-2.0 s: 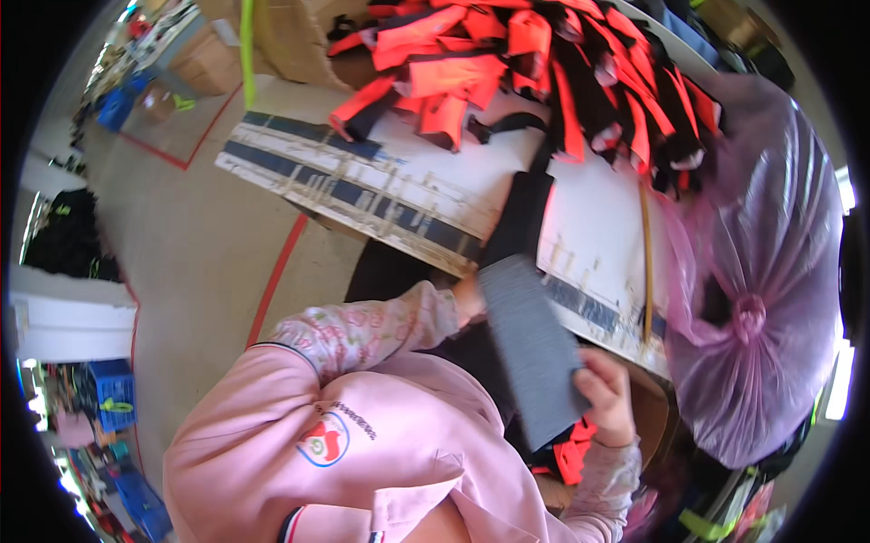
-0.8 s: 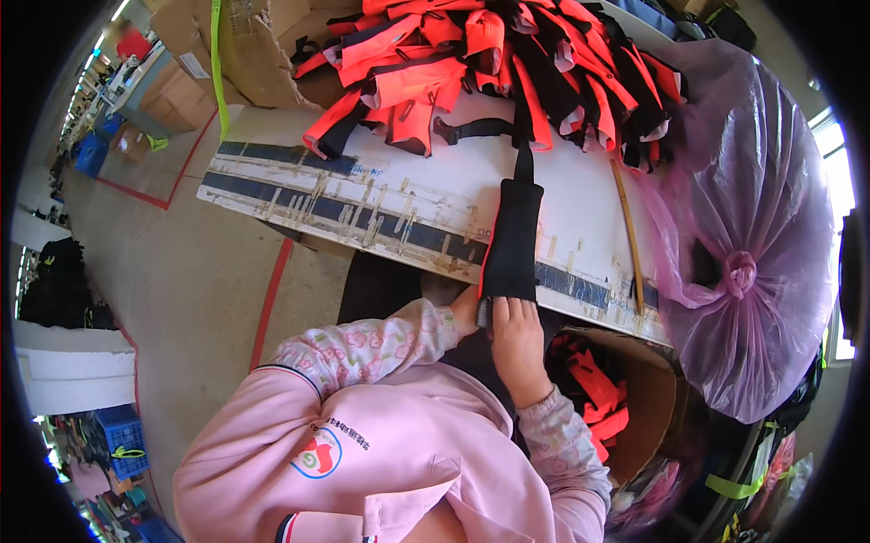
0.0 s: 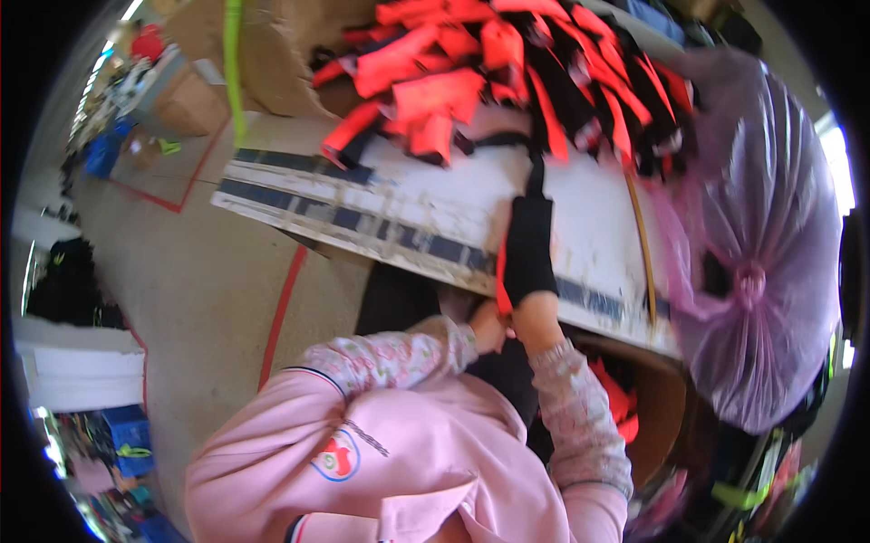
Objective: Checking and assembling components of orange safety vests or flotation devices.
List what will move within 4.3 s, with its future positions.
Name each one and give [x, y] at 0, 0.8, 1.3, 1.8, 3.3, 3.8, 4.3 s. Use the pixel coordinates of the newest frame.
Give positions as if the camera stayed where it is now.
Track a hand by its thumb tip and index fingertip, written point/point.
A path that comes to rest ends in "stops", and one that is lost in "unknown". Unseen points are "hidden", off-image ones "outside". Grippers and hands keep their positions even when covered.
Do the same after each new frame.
orange and black pouch with strap: [526, 250] [537, 264] [531, 258] [527, 253] [535, 271] [530, 269] [565, 291]
left hand: [515, 319]/[523, 326] [524, 319]/[531, 324] [515, 320]/[520, 328] [514, 314]/[513, 313] [516, 329]/[513, 330] [517, 328]/[520, 332] [520, 253]/[552, 268]
right hand: [514, 303]/[517, 295] [513, 318]/[515, 315] [495, 301]/[498, 294] [527, 317]/[520, 302] [503, 268]/[531, 233] [529, 306]/[545, 268] [580, 351]/[587, 335]

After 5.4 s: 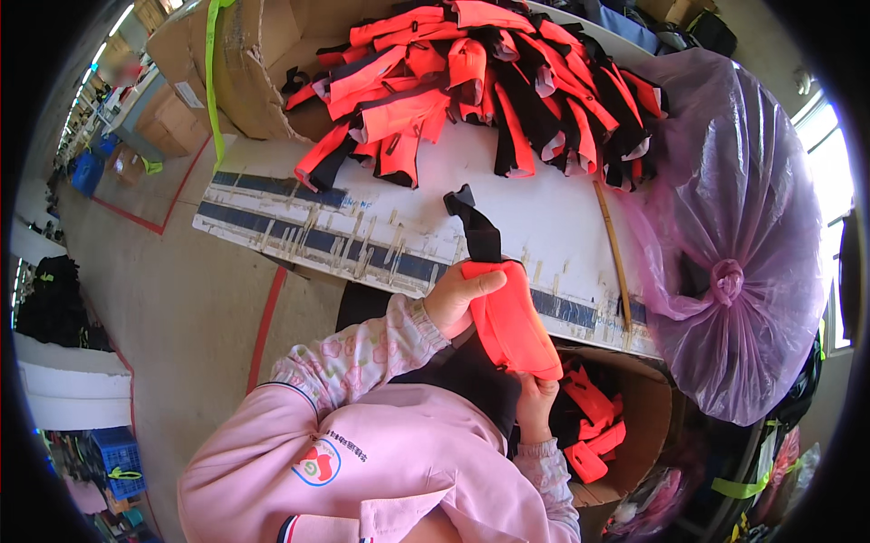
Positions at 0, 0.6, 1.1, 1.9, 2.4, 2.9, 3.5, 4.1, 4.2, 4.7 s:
orange and black pouch with strap: [513, 320] [663, 473] hidden hidden hidden [581, 385] stops
orange and black pouch with strap: [401, 113] [391, 108] [488, 249] [512, 260] [477, 276] [479, 274] [478, 272] [476, 273] [476, 271] [481, 283]
left hand: [499, 274]/[520, 274] [370, 110]/[343, 92] [486, 313]/[492, 307] [459, 242]/[444, 201] [462, 332]/[460, 291] [443, 309]/[451, 306] [463, 316]/[473, 307] [462, 315]/[476, 307] [464, 312]/[475, 305] [476, 330]/[485, 317]
right hand: [524, 369]/[528, 354] [672, 467]/[674, 459] [577, 356]/[589, 330] [527, 250]/[532, 224] [475, 312]/[494, 262] [492, 334]/[482, 292] [492, 332]/[484, 291] [486, 332]/[482, 290] [486, 332]/[483, 290] [466, 282]/[499, 241]

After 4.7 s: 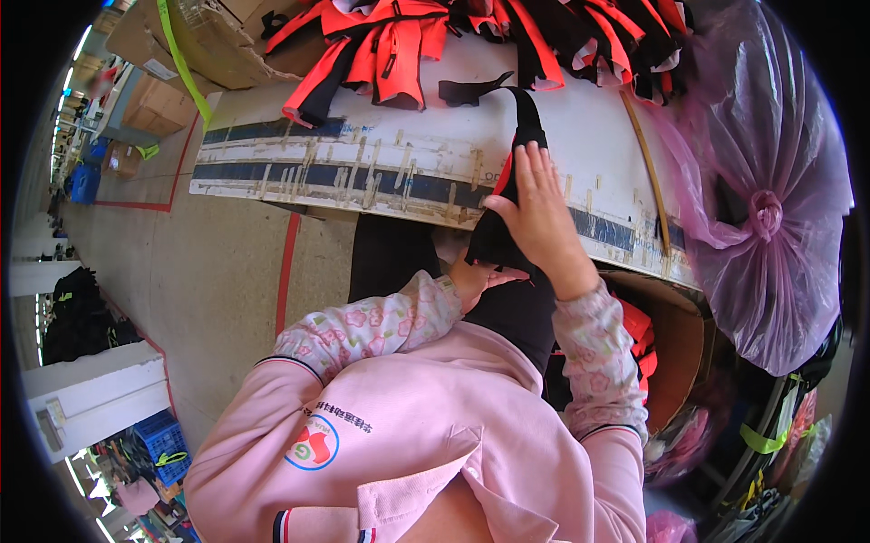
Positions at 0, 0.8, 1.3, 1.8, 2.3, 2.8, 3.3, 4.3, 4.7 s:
wooden stick: [650, 172] [650, 172] [650, 172] [650, 172] [651, 167] [654, 188] [546, 323] [522, 257] [523, 244]
left hand: [505, 256]/[514, 241] [504, 249]/[514, 241] [516, 240]/[531, 241] [518, 241]/[532, 246] [508, 248]/[521, 249] [512, 247]/[524, 251] [513, 249]/[525, 250] [516, 256]/[528, 266] [516, 257]/[527, 270]
right hand: [490, 202]/[525, 155] [478, 185]/[504, 142] [548, 184]/[551, 164] [661, 226]/[672, 215] [675, 234]/[682, 231] [663, 251]/[666, 253] [587, 395]/[578, 410] [543, 309]/[537, 331] [546, 300]/[546, 323]

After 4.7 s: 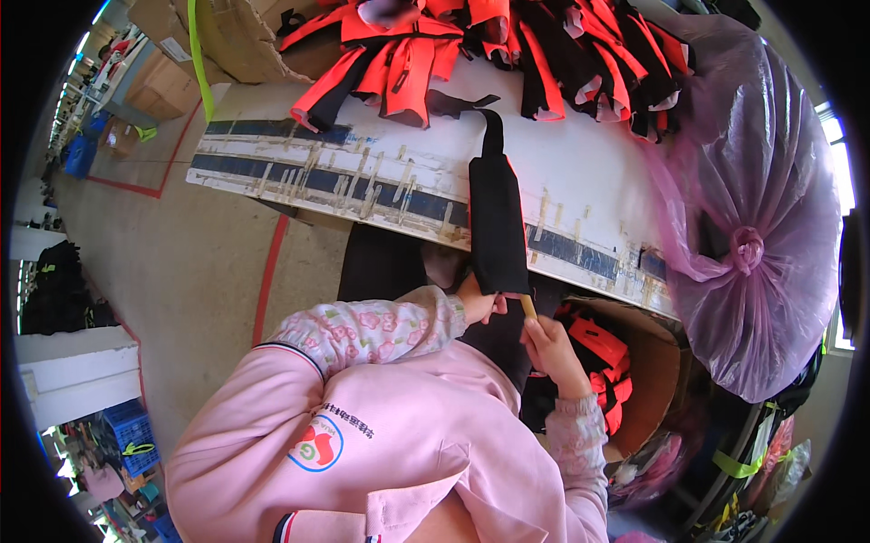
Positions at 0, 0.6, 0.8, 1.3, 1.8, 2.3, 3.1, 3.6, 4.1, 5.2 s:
orange and black pouch with strap: [498, 225] [506, 214] [507, 217] [500, 190] [503, 190] [509, 198] [510, 181] [522, 181] [523, 198] [515, 218]
wooden stick: [514, 265] [528, 306] [523, 283] [524, 269] [642, 227] stops
gray foam pad: hidden hidden hidden hidden hidden hidden [624, 243] [552, 266] hidden hidden
left hand: [503, 278]/[513, 290] [508, 267]/[519, 278] [506, 268]/[518, 280] [492, 248]/[502, 252] [494, 238]/[504, 249] [506, 247]/[516, 256] [505, 225]/[520, 240] [519, 232]/[530, 239] [525, 259]/[534, 253] [500, 283]/[505, 272]
right hand: [530, 320]/[528, 343] [528, 376]/[513, 393] [518, 337]/[505, 352] [533, 343]/[530, 355] [676, 275]/[678, 276] [713, 242]/[721, 236] [691, 301]/[689, 273] [594, 317]/[591, 282] [526, 275]/[529, 268] [482, 296]/[484, 301]

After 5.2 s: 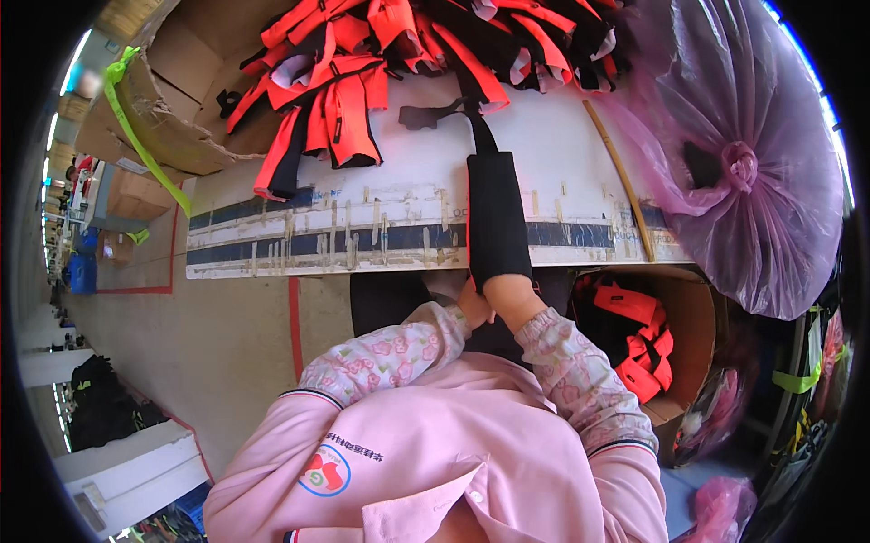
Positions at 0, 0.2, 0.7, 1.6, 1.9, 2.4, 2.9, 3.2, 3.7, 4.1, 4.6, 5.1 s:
orange and black pouch with strap: [496, 220] [512, 216] [506, 207] [484, 212] [485, 217] [495, 212] [487, 204] [493, 213] [497, 206] [583, 250] [667, 378] hidden
orange and black pouch with strap: [321, 76] [321, 76] [321, 76] [321, 76] [321, 76] [321, 76] [321, 76] [321, 76] [321, 76] [321, 76] [318, 74] [508, 215]
left hand: [501, 288]/[502, 276] [506, 282]/[510, 277] [501, 273]/[505, 277] [493, 272]/[500, 275] [494, 280]/[503, 285] [493, 285]/[509, 282] [491, 260]/[503, 267] [496, 269]/[499, 267] [498, 267]/[508, 279] [533, 282]/[541, 303] [296, 80]/[295, 89] [494, 256]/[484, 253]
right hand: [490, 305]/[493, 308] [506, 314]/[513, 315] [487, 271]/[486, 273] [496, 290]/[484, 257] [500, 289]/[487, 250] [508, 285]/[490, 261] [501, 271]/[489, 247] [471, 224]/[474, 178] [487, 238]/[483, 196] [652, 300]/[643, 284] [740, 351]/[746, 334] [540, 264]/[539, 213]

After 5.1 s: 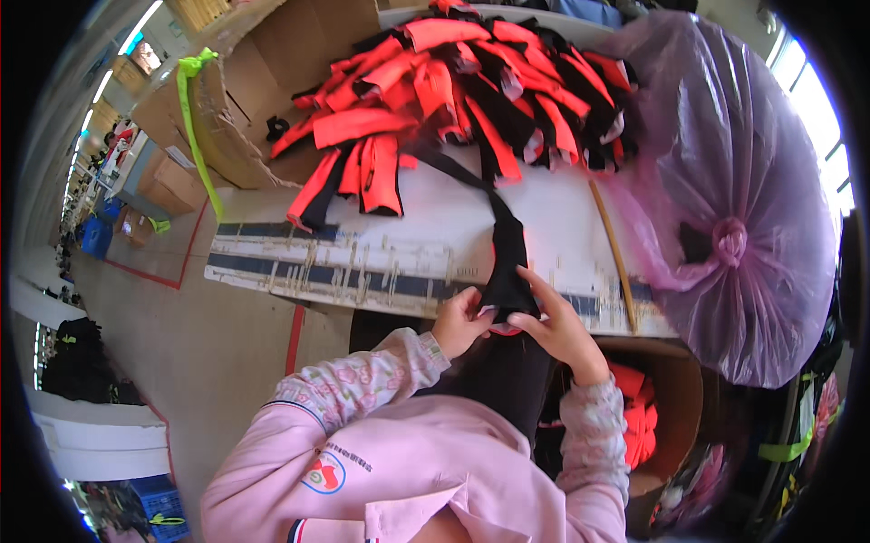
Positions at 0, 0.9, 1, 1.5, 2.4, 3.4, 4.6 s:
wooden stick: [614, 254] [614, 254] [614, 254] [614, 254] [614, 254] [610, 241] [519, 355]
orange and black pouch with strap: [508, 274] [495, 281] [494, 281] [489, 280] [483, 282] [487, 280] [496, 280]
left hand: [491, 310]/[483, 307] [472, 324]/[483, 330] [470, 323]/[483, 330] [480, 322]/[491, 324] [475, 322]/[491, 321] [487, 327]/[501, 327] [493, 331]/[505, 334]
right hand: [530, 321]/[535, 276] [497, 339]/[504, 297] [497, 337]/[501, 298] [500, 334]/[495, 300] [490, 313]/[501, 276] [624, 286]/[630, 275] [539, 404]/[537, 417]

